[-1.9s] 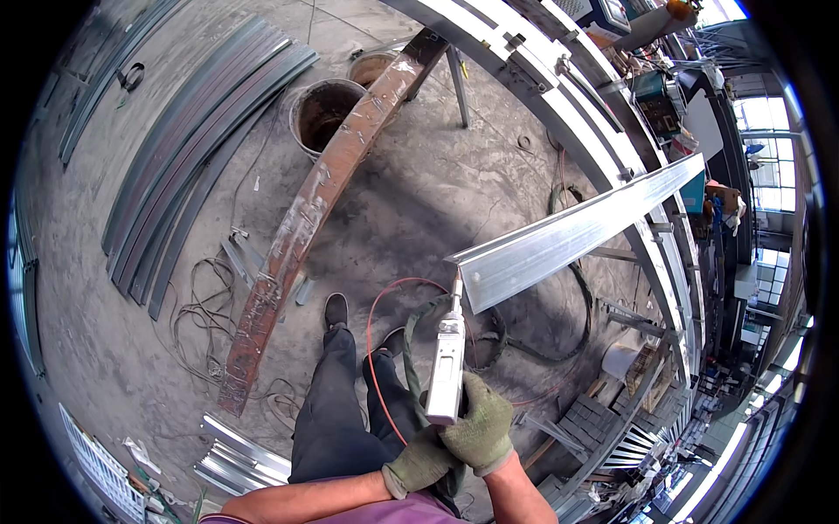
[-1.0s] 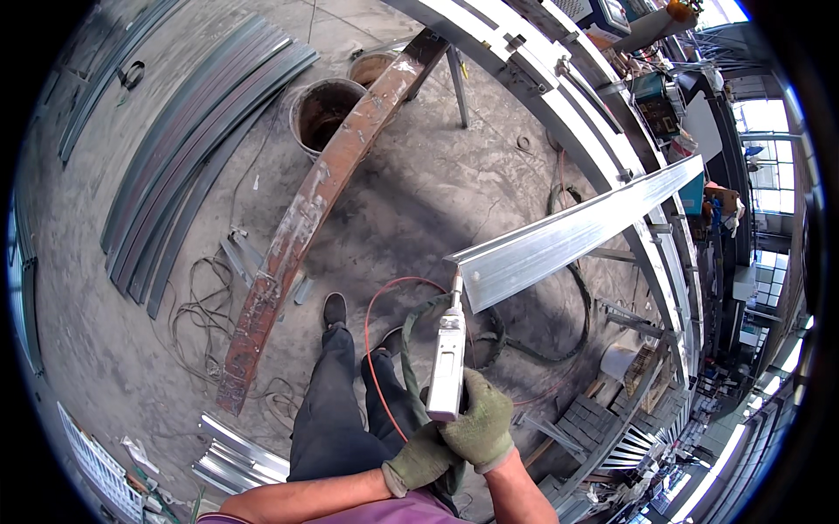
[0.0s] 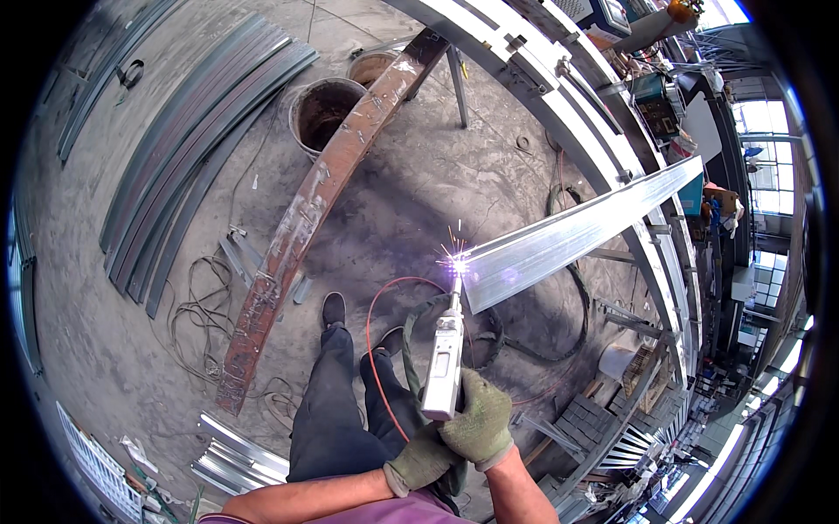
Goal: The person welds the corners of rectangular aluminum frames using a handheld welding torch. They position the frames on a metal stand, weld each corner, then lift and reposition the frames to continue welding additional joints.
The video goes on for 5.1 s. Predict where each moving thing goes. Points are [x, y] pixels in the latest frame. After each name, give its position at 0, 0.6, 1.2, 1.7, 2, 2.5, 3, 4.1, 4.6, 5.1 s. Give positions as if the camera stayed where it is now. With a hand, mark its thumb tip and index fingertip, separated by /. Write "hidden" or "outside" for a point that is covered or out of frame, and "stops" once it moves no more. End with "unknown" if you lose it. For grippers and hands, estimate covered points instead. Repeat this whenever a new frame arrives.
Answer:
silver handheld welding torch: [446, 356] [447, 363] [425, 356] [422, 356] [365, 338] hidden hidden [310, 322] [316, 313] [314, 313]
long rectangular aluminum frame: [583, 231] [583, 231] [583, 231] [583, 231] [583, 231] [610, 219] [615, 226] [598, 241] [598, 249] [589, 220]
left hand: [465, 453]/[466, 438] [459, 451]/[459, 436] [442, 448]/[440, 428] [434, 447]/[432, 432] [405, 434]/[408, 427] unknown
right hand: [432, 408]/[451, 374] [426, 413]/[447, 374] [414, 404]/[431, 375] [408, 410]/[427, 379] [412, 404]/[431, 362] [520, 279]/[525, 236] [523, 286]/[520, 262] [571, 237]/[577, 255] [563, 246]/[555, 252] [548, 233]/[543, 225]

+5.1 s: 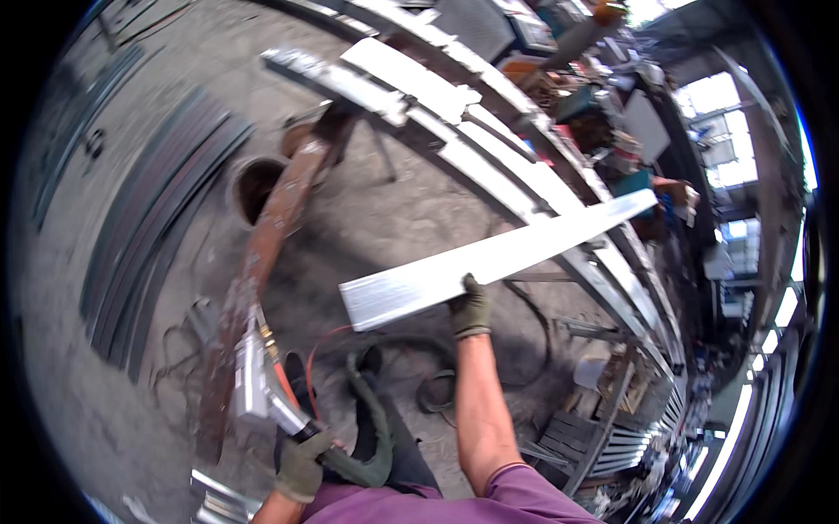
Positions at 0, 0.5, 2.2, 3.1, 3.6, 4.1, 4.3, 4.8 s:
silver handheld welding torch: [253, 376] [275, 371] [327, 386] [330, 383] [332, 384] stops
long rectangular aluminum frame: [505, 258] [498, 273] [406, 300] stops
left hand: [330, 435]/[331, 439] [342, 438]/[345, 441] [358, 462]/[362, 458] [360, 460]/[363, 456] [361, 461]/[365, 457] stops
right hand: [466, 277]/[463, 270] [480, 307]/[480, 309] [309, 421]/[327, 404] [311, 418]/[338, 404] [320, 417]/[343, 407] stops

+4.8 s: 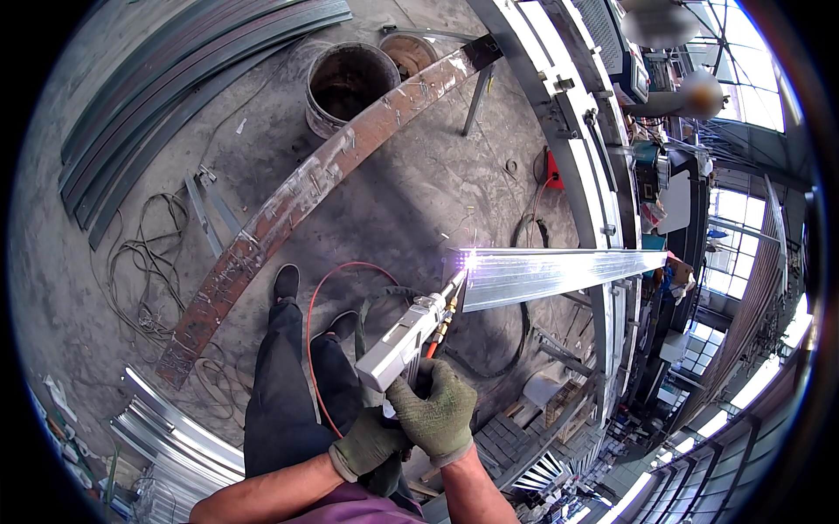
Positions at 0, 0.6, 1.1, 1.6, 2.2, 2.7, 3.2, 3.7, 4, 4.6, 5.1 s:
silver handheld welding torch: [406, 337] [402, 349] [402, 340] [405, 338] [405, 337] [404, 340] [392, 345] [399, 345] [401, 345] [355, 284] [344, 264]
left hand: [418, 436]/[416, 429] [417, 443]/[416, 436] [418, 440]/[418, 431] [417, 440]/[417, 434] [416, 437]/[415, 432] [416, 439]/[416, 433] [409, 441]/[410, 431] [411, 448]/[412, 427] [413, 440]/[413, 439] [364, 376]/[364, 362] [351, 341]/[352, 321]
right hand: [388, 378]/[414, 368] [386, 391]/[410, 372] [385, 382]/[409, 366] [388, 381]/[412, 366] [386, 378]/[413, 365] [386, 380]/[412, 368] [378, 389]/[403, 371] [381, 387]/[405, 373] [381, 387]/[407, 373] [329, 335]/[340, 315] [324, 310]/[336, 293]

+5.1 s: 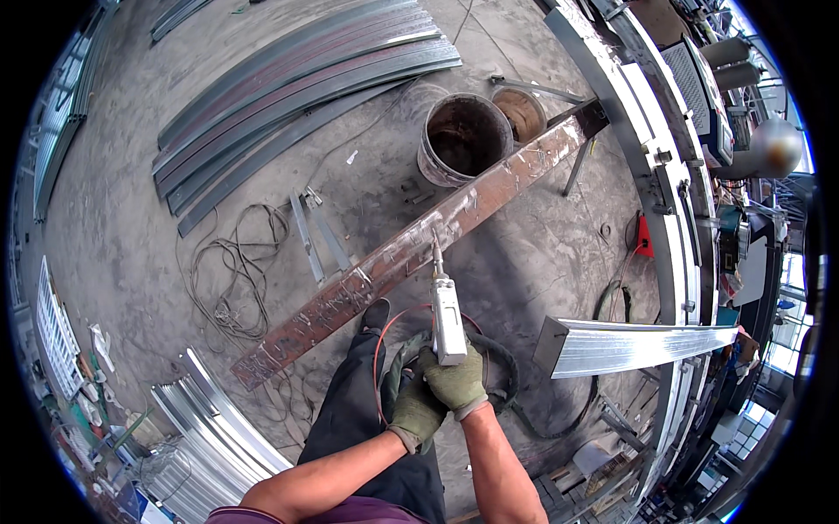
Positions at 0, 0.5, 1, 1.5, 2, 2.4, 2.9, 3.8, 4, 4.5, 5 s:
silver handheld welding torch: [446, 313] [434, 313] [431, 312] [434, 319] [412, 323] [445, 340] [439, 351] [488, 405] stops
left hand: [434, 384]/[440, 366] [433, 383]/[443, 368] [417, 385]/[433, 373] [423, 391]/[436, 376] [430, 410]/[425, 391] [438, 409]/[425, 395] [436, 418]/[424, 398] [476, 482]/[473, 468] stops
right hand: [421, 353]/[435, 339] [414, 347]/[430, 338] [413, 351]/[432, 336] [412, 359]/[431, 338] [403, 372]/[431, 336] [410, 381]/[433, 346] [406, 389]/[431, 355] [464, 443]/[488, 423] [465, 441]/[490, 424] [464, 437]/[487, 422] [462, 433]/[486, 421]

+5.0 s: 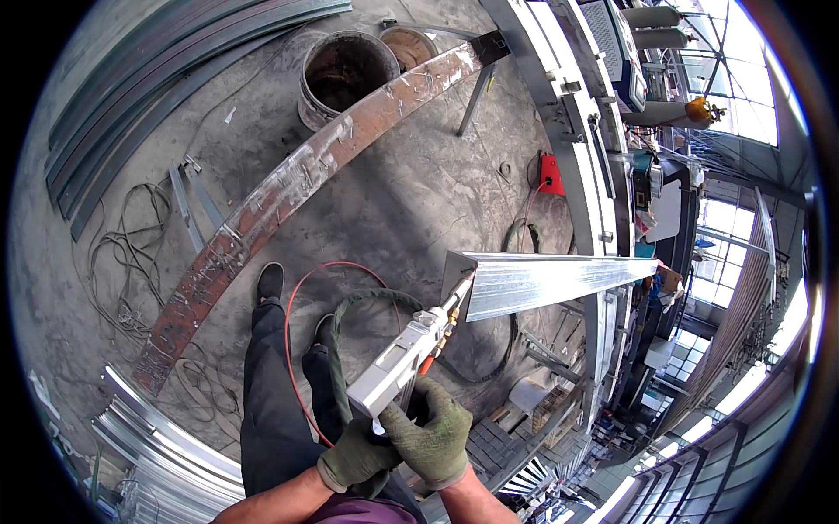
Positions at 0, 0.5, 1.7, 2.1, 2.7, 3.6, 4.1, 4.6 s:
silver handheld welding torch: [401, 356] [401, 355] [399, 360] [398, 363] [395, 354] [391, 301] [333, 290] [359, 288]
small metal hammer: [602, 149] [602, 149] [602, 149] [602, 149] [602, 149] [602, 149] [602, 149] [577, 151]
left hand: [412, 448]/[406, 439] [410, 446]/[405, 440] [409, 451]/[403, 441] [407, 452]/[401, 443] [394, 446]/[381, 423] [407, 381]/[395, 379] [400, 304]/[390, 308] [406, 301]/[398, 307]
right hand: [377, 402]/[402, 382] [375, 399]/[403, 384] [376, 402]/[404, 387] [375, 407]/[400, 390] [370, 402]/[396, 375] [498, 352]/[507, 337] [572, 193]/[583, 186] [563, 161]/[566, 160]

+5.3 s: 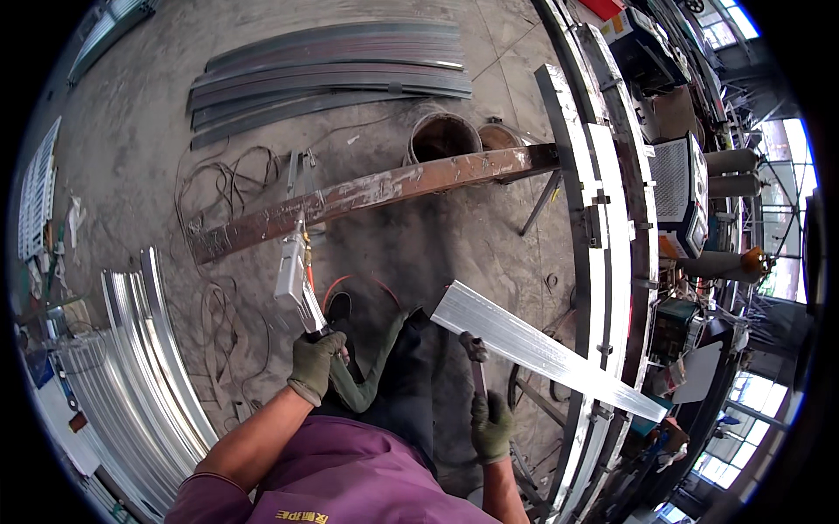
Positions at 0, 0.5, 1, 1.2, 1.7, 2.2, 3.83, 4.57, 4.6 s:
silver handheld welding torch: [294, 270] [268, 298] [282, 285] [282, 282] [275, 281] [259, 265] [297, 277] [346, 199] [349, 202]
small metal hammer: [478, 376] [452, 343] [457, 349] [448, 347] [434, 357] [580, 314] hidden [622, 255] [622, 255]
left hand: [340, 335]/[339, 341] [317, 350]/[316, 353] [327, 344]/[324, 346] [327, 343]/[324, 346] [318, 339]/[316, 343] [304, 321]/[302, 326] [354, 289]/[353, 294] [347, 290]/[340, 295] [344, 291]/[337, 295]
right hand: [482, 397]/[481, 397] [464, 367]/[473, 367] [464, 374]/[473, 377] [458, 378]/[467, 379] [439, 382]/[448, 384] [556, 326]/[557, 330] [533, 319]/[544, 300] [522, 359]/[534, 343] [524, 361]/[537, 344]

